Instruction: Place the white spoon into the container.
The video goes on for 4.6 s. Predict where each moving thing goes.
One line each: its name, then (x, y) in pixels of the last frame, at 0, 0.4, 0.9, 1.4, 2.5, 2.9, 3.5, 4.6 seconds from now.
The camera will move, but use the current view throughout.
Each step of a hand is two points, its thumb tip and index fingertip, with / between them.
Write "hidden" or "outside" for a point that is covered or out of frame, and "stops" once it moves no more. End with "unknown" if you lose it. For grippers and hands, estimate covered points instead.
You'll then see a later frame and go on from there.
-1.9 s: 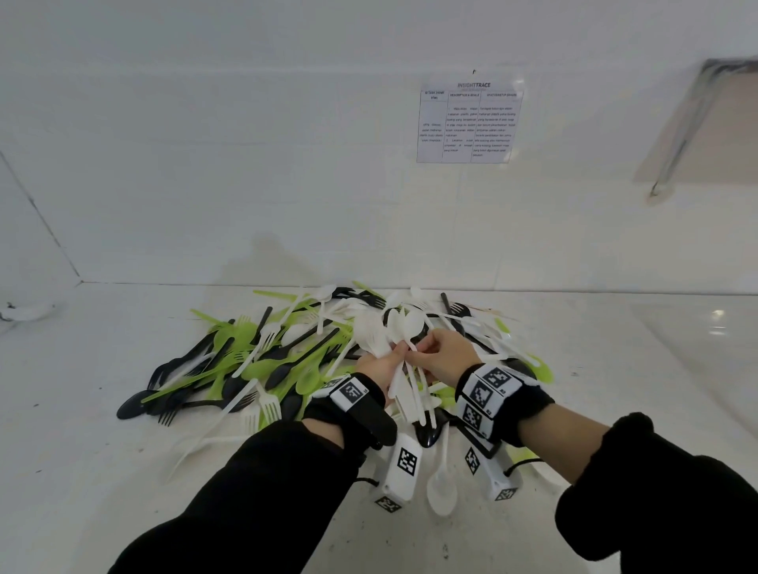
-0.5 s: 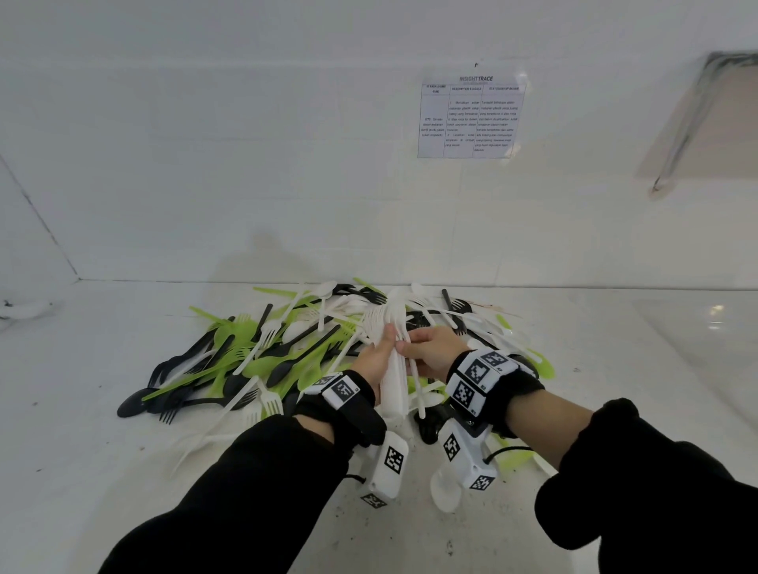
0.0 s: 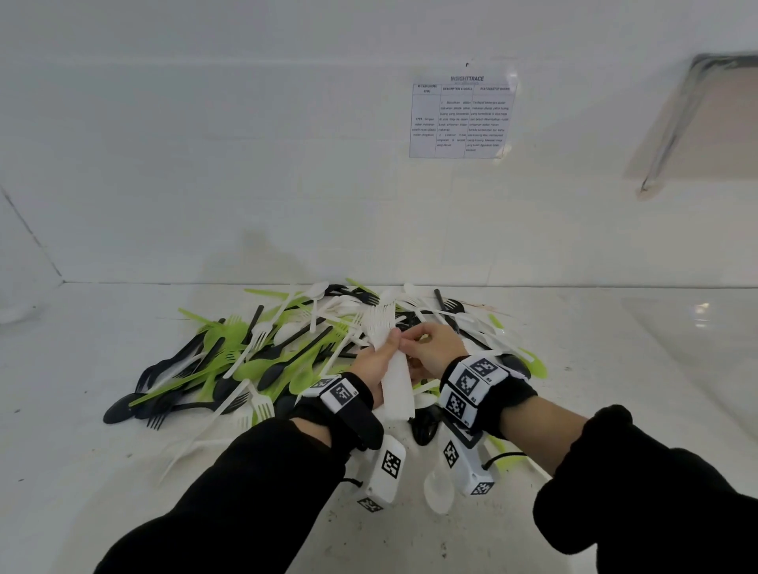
bunch of white plastic spoons: (392, 361) (403, 362) (415, 349) (417, 347) (425, 346) (430, 351) (438, 357) (437, 371)
white plastic spoon: hidden (485, 376) (485, 376) (485, 376) (485, 376) (479, 326) (473, 321) (459, 340)
left hand: (399, 331)/(412, 339) (418, 340)/(424, 350) (431, 330)/(432, 338) (433, 326)/(435, 335) (444, 330)/(441, 337) (448, 334)/(447, 342) (443, 326)/(457, 327) (454, 349)/(455, 346)
right hand: (394, 339)/(396, 341) (469, 326)/(472, 338) (484, 324)/(488, 325) (494, 326)/(476, 318) (473, 336)/(494, 339) (467, 335)/(489, 349) (450, 331)/(455, 337) (452, 349)/(439, 357)

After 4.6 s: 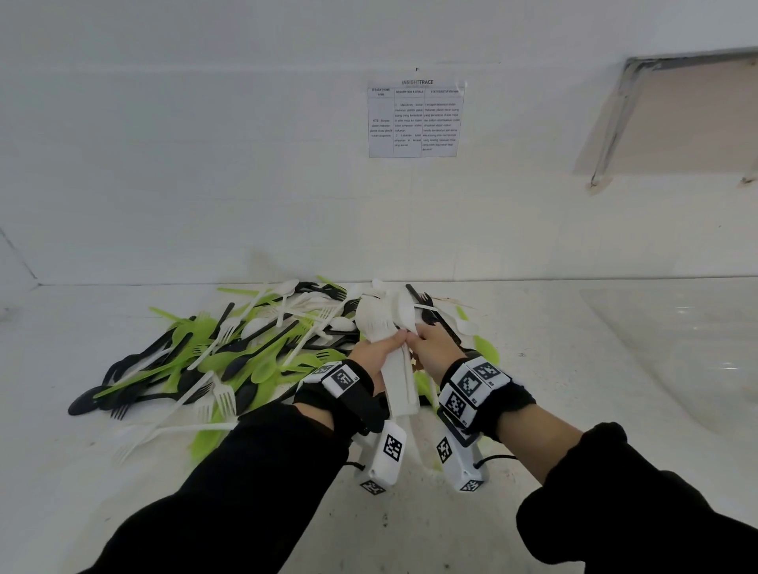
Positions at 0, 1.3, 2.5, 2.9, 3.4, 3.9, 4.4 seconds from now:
bunch of white plastic spoons: (391, 356) (390, 351) (374, 328) (370, 331) (351, 353) (324, 361) (319, 352)
white plastic spoon: (476, 418) (476, 418) (476, 418) (476, 418) (467, 389) (390, 437) (389, 323)
white plastic spoon: (387, 458) (387, 458) (387, 458) (387, 458) (387, 458) (383, 459) (376, 327)
left hand: (406, 335)/(409, 333) (399, 329)/(406, 331) (392, 312)/(388, 318) (389, 313)/(385, 322) (372, 334)/(364, 341) (347, 341)/(340, 353) (333, 312)/(321, 337)
right hand: (403, 336)/(391, 343) (401, 328)/(395, 331) (455, 328)/(450, 328) (455, 329)/(442, 332) (472, 370)/(459, 373) (398, 432)/(374, 422) (379, 345)/(388, 339)

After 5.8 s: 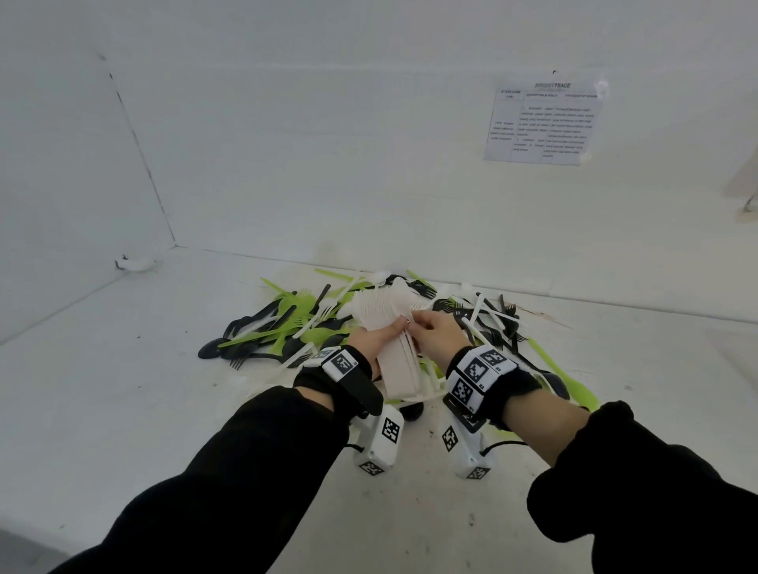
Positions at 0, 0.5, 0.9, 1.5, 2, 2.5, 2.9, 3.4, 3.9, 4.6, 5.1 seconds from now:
bunch of white plastic spoons: (392, 344) (335, 337) (293, 333) (293, 331) (338, 331) (375, 325) (382, 324) (384, 324) (395, 328) (394, 328) (390, 335)
white plastic spoon: hidden hidden hidden (412, 321) (442, 338) (452, 333) (455, 321) (455, 324) (470, 295) (500, 254) (458, 366)
left hand: (405, 321)/(400, 322) (350, 313)/(351, 316) (313, 314)/(309, 322) (313, 315)/(307, 322) (356, 316)/(351, 320) (394, 315)/(389, 318) (407, 307)/(397, 316) (403, 312)/(398, 315) (413, 315)/(409, 320) (415, 317)/(409, 320) (411, 328)/(406, 328)
right hand: (408, 323)/(402, 316) (349, 312)/(346, 312) (347, 319)/(340, 315) (434, 347)/(414, 335) (467, 337)/(464, 340) (468, 352)/(461, 355) (467, 323)/(459, 320) (459, 329)/(455, 319) (459, 297)/(478, 299) (497, 266)/(491, 270) (469, 401)/(474, 369)

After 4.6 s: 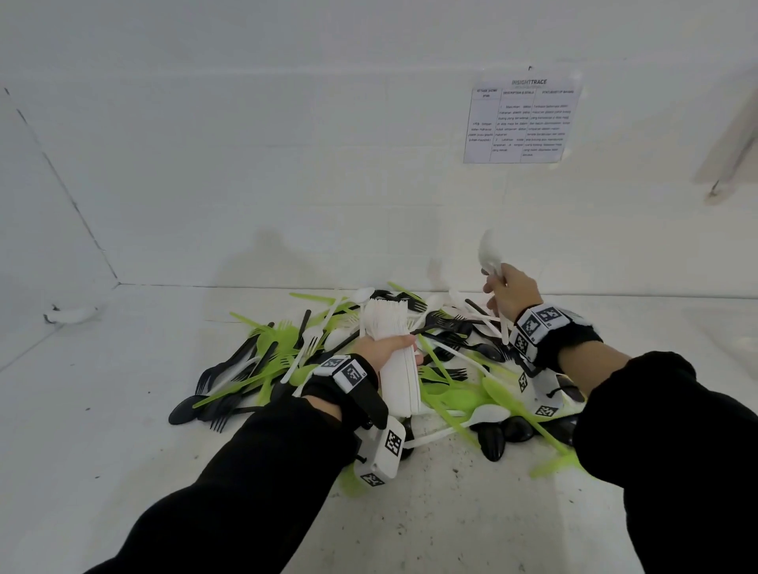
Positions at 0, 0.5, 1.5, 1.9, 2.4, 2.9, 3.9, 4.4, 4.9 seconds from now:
bunch of white plastic spoons: (394, 357) (392, 366) (399, 378) (415, 362) (425, 365) (431, 367) (397, 360) (395, 328) (407, 330)
white plastic spoon: (494, 263) (467, 388) (470, 333) (462, 339) (466, 358) (449, 326) hidden hidden hidden
white plastic spoon: (464, 425) (464, 425) (464, 337) (433, 331) hidden hidden hidden hidden hidden
left hand: (416, 342)/(409, 346) (415, 356)/(408, 356) (423, 370)/(414, 367) (444, 334)/(421, 345) (456, 342)/(421, 343) (450, 347)/(434, 349) (430, 346)/(410, 348) (422, 313)/(404, 318) (435, 311)/(413, 320)
right hand: (494, 276)/(486, 280) (486, 426)/(482, 387) (477, 355)/(489, 371) (450, 351)/(449, 361) (455, 367)/(447, 371) (449, 336)/(444, 326) (426, 349)/(416, 347) (427, 311)/(421, 311) (437, 306)/(444, 303)

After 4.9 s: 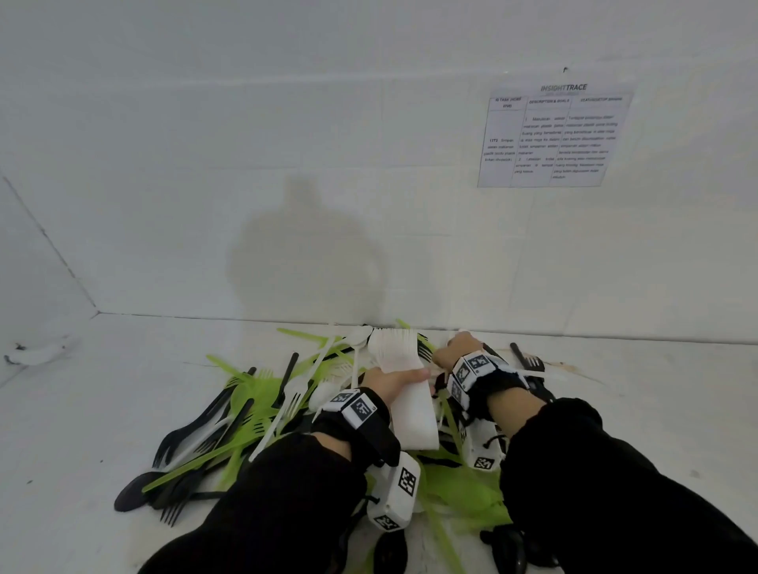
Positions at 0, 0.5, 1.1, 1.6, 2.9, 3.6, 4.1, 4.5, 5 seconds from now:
bunch of white plastic spoons: (406, 389) (403, 388) (405, 391) (402, 392) (360, 390) (356, 376) (358, 387) (356, 391) (398, 393)
white plastic spoon: hidden (479, 356) (492, 324) (492, 347) (411, 376) (425, 343) (410, 394) (451, 332) (436, 348)
left hand: (439, 374)/(416, 371) (432, 373)/(408, 369) (434, 375)/(409, 373) (436, 375)/(412, 374) (389, 375)/(375, 372) (377, 361)/(367, 360) (378, 370)/(367, 365) (379, 373)/(364, 373) (427, 366)/(397, 366)
right hand: (444, 355)/(453, 356) (489, 359)/(491, 368) (499, 338)/(503, 341) (503, 349)/(507, 359) (424, 386)/(418, 379) (437, 346)/(431, 335) (427, 415)/(421, 397) (458, 359)/(475, 356) (408, 373)/(424, 380)

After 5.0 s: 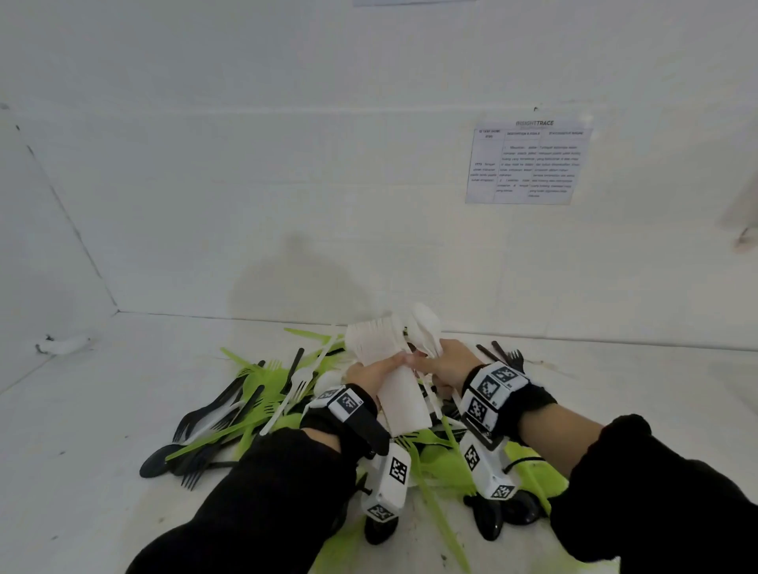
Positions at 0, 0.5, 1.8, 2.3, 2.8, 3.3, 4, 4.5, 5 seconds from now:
bunch of white plastic spoons: (394, 376) (399, 387) (410, 388) (411, 395) (388, 403) (387, 403) (368, 396) (337, 395) (291, 388)
white plastic spoon: (428, 337) (428, 347) (449, 363) (435, 373) (414, 382) (415, 384) (392, 370) hidden hidden
left hand: (419, 351)/(394, 355) (416, 370)/(403, 364) (435, 366)/(415, 365) (441, 375)/(409, 372) (414, 387)/(388, 377) (417, 387)/(393, 370) (391, 370)/(375, 370) (364, 374)/(351, 375) (318, 372)/(301, 369)
right hand: (403, 359)/(417, 365) (415, 373)/(418, 371) (423, 358)/(425, 370) (432, 368)/(428, 381) (399, 380)/(404, 372) (401, 380)/(411, 375) (389, 365)/(389, 369) (368, 380)/(347, 375) (353, 379)/(335, 368)

